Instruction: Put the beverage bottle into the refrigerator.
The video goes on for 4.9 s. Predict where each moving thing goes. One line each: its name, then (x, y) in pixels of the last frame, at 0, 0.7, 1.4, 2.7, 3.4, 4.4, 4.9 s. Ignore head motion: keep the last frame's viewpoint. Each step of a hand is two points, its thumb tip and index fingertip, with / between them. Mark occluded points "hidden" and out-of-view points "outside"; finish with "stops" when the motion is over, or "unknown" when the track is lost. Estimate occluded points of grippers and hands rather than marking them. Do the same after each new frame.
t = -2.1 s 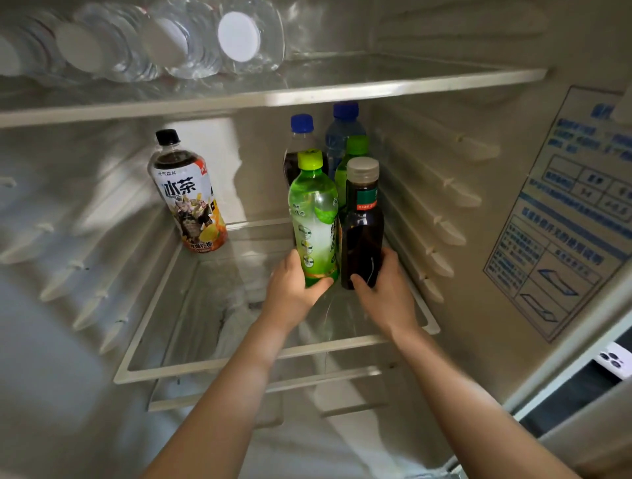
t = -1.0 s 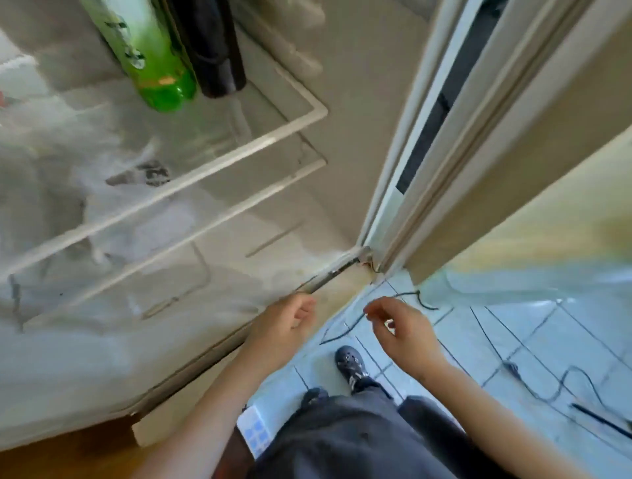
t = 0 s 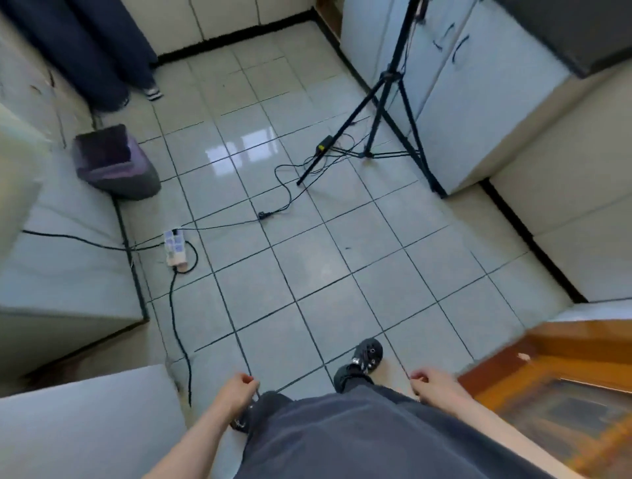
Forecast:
orange energy drink bottle: hidden outside outside outside outside outside (570, 201)
green tea bottle with green cap: hidden outside outside outside outside outside (607, 161)
left hand: (256, 383)/(254, 392) (467, 245)/(458, 250) outside outside outside outside outside/(628, 123)
right hand: (410, 380)/(406, 381) (564, 344)/(557, 346) outside outside outside outside outside

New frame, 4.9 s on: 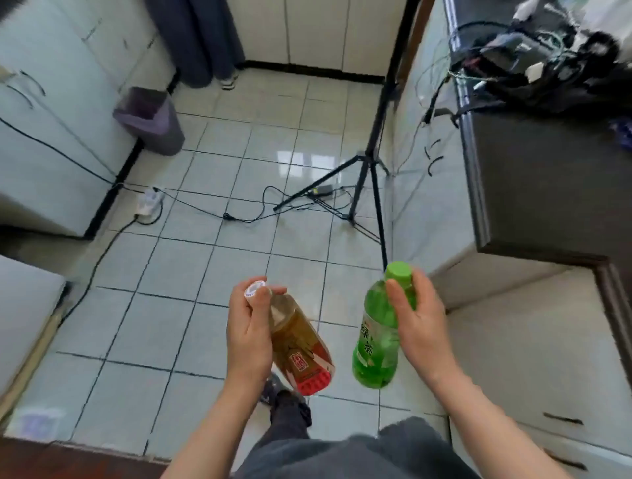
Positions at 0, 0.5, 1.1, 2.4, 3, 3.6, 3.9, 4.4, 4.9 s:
orange energy drink bottle: (294, 342) (23, 348) outside outside outside outside outside outside outside
green tea bottle with green cap: (381, 329) (93, 256) outside outside outside outside outside outside outside
left hand: (261, 284)/(274, 280) outside outside unknown
right hand: (390, 281)/(384, 282) (59, 211)/(71, 217) outside unknown

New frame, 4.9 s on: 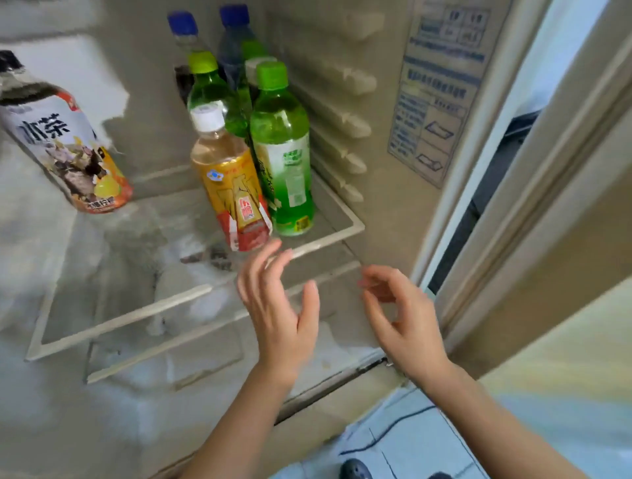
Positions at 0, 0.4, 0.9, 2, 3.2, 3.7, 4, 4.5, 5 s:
left hand: (306, 276)/(286, 248) outside outside unknown
right hand: (367, 294)/(359, 271) outside outside unknown

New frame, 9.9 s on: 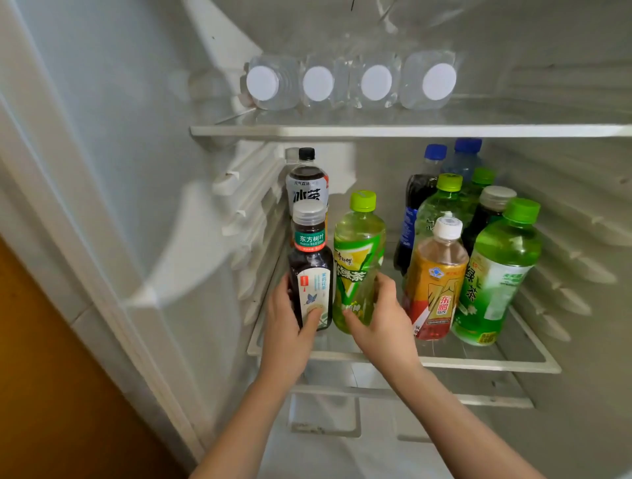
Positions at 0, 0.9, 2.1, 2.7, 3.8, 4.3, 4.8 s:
dark tea bottle with white cap: (311, 269) (294, 235) hidden hidden hidden hidden hidden
tea bottle with yellow-green label: (357, 264) (334, 232) hidden hidden hidden hidden hidden
left hand: (317, 308)/(294, 271) (311, 308)/(294, 273) outside unknown
right hand: (342, 310)/(371, 273) (324, 319)/(341, 277) unknown

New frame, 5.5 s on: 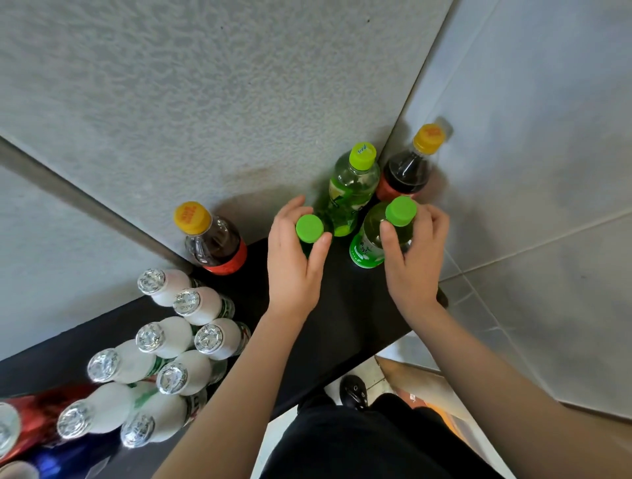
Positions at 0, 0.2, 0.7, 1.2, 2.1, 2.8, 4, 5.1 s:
green tea bottle with pale green label: (314, 230) (301, 235) (306, 345) outside outside hidden hidden hidden
olive green tea bottle with green cap: (380, 233) (380, 232) (381, 294) (367, 429) outside hidden hidden hidden
left hand: (324, 229)/(311, 205) (301, 224)/(289, 205) (273, 332)/(287, 313) outside unknown
right hand: (387, 218)/(398, 206) (396, 213)/(396, 199) (412, 263)/(407, 253) (376, 435)/(365, 439) unknown

